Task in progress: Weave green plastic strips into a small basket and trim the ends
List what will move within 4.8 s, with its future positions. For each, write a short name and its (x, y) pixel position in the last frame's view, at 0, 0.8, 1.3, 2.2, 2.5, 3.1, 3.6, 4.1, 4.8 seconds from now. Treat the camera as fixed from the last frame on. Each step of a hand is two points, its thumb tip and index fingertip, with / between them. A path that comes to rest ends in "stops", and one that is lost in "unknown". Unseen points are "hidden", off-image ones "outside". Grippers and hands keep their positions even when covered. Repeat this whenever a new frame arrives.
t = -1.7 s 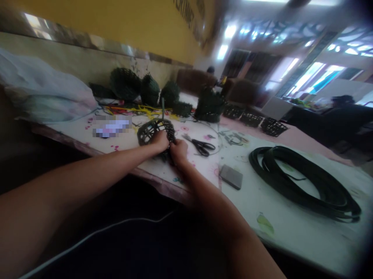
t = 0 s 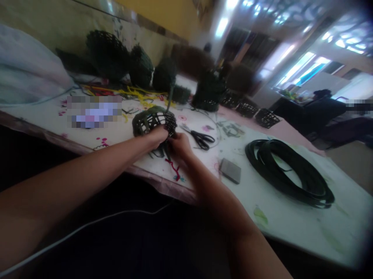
small green woven basket with loose strip ends: (154, 124) (152, 119) (154, 120) (153, 113) (155, 115) (156, 116) (159, 118) stops
short red strip: (173, 168) (173, 168) (173, 168) (174, 149) (177, 137) (181, 116) stops
left hand: (170, 134)/(174, 132) (169, 136)/(167, 135) (154, 124)/(154, 126) (155, 120)/(157, 119) (161, 123)/(161, 123) (157, 124)/(158, 120) (84, 115)/(89, 111) (70, 97)/(72, 98) unknown
right hand: (166, 139)/(169, 141) (171, 129)/(172, 125) (172, 127)/(173, 132) (175, 142)/(178, 143) (190, 115)/(192, 116) (170, 119)/(172, 112) (171, 121)/(173, 118) (174, 124)/(177, 128) (171, 124)/(174, 130)

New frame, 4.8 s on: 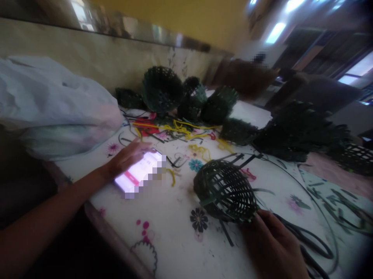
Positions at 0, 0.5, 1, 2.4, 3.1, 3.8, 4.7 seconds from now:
smartphone: (139, 172) (139, 171) (140, 172) (142, 176) (142, 172) (139, 171) (135, 163)

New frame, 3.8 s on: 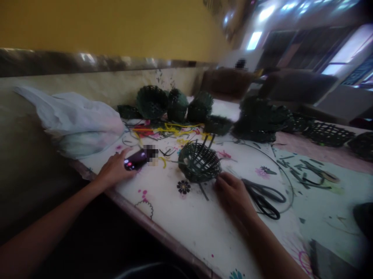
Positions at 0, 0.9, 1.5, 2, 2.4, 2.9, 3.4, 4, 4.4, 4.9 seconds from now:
small green woven basket with loose strip ends: (199, 162) (198, 161) (213, 159) (209, 154) (215, 163) stops
smartphone: (138, 159) (133, 151) (128, 153) stops
left hand: (135, 169)/(131, 148) (138, 158)/(134, 144) (205, 165)/(203, 162) (202, 155)/(200, 155) (214, 153)/(210, 150) (211, 159)/(209, 148) (201, 150)/(202, 149) (213, 164)/(204, 150) (214, 165)/(211, 150) (211, 181)/(210, 147)
right hand: (216, 177)/(216, 181) (217, 177)/(216, 179) (226, 171)/(233, 159) (225, 170)/(234, 157) (230, 168)/(240, 153) (230, 167)/(235, 154) (231, 167)/(233, 157) (230, 167)/(235, 157) (227, 168)/(236, 158) (220, 171)/(230, 163)

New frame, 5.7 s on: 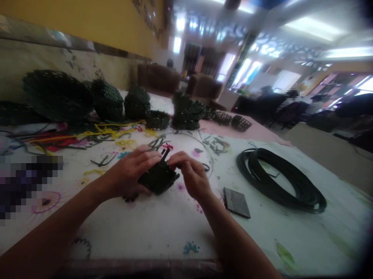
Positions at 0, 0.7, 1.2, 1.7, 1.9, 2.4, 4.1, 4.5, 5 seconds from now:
small green woven basket with loose strip ends: (158, 177) (158, 188) (158, 189) (156, 183) (155, 184) (170, 161) (151, 172) (164, 162) (162, 166)
left hand: (156, 193)/(163, 163) (149, 208)/(165, 166) (147, 207)/(165, 166) (149, 202)/(162, 161) (149, 202)/(163, 160) (162, 178)/(157, 144) (40, 227)/(50, 221) (161, 192)/(149, 146) (165, 173)/(166, 146)
right hand: (184, 162)/(168, 168) (199, 168)/(179, 174) (182, 180)/(180, 179) (168, 177)/(172, 179) (165, 177)/(171, 184) (179, 169)/(182, 172) (157, 183)/(162, 184) (178, 165)/(179, 173) (180, 156)/(179, 161)

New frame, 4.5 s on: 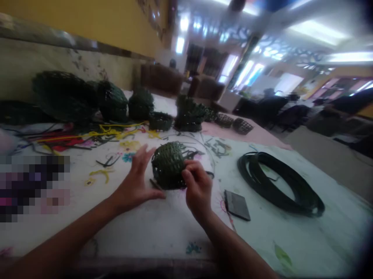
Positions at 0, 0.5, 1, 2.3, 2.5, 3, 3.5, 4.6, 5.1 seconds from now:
left hand: (165, 194)/(155, 149) (169, 175)/(171, 149) (170, 177)/(171, 154) (167, 173)/(170, 162) (168, 173)/(170, 161) (168, 174)/(172, 164) (169, 175)/(172, 164) (174, 179)/(176, 167) (172, 179)/(173, 166)
right hand: (183, 169)/(184, 176) (185, 160)/(183, 164) (183, 161)/(184, 168) (178, 162)/(184, 169) (179, 161)/(185, 169) (179, 161)/(186, 165) (182, 163)/(185, 168) (184, 165)/(187, 168) (178, 165)/(184, 169)

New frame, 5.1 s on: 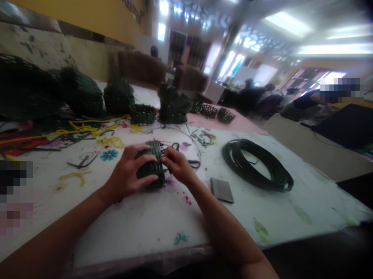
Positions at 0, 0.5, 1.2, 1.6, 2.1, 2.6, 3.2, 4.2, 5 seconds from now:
right hand: (160, 159)/(168, 163) (163, 159)/(169, 163) (163, 157)/(168, 161) (164, 158)/(170, 161) (161, 159)/(165, 162) (164, 155)/(167, 167) (160, 157)/(169, 169) (158, 165)/(160, 166) (163, 159)/(172, 173)

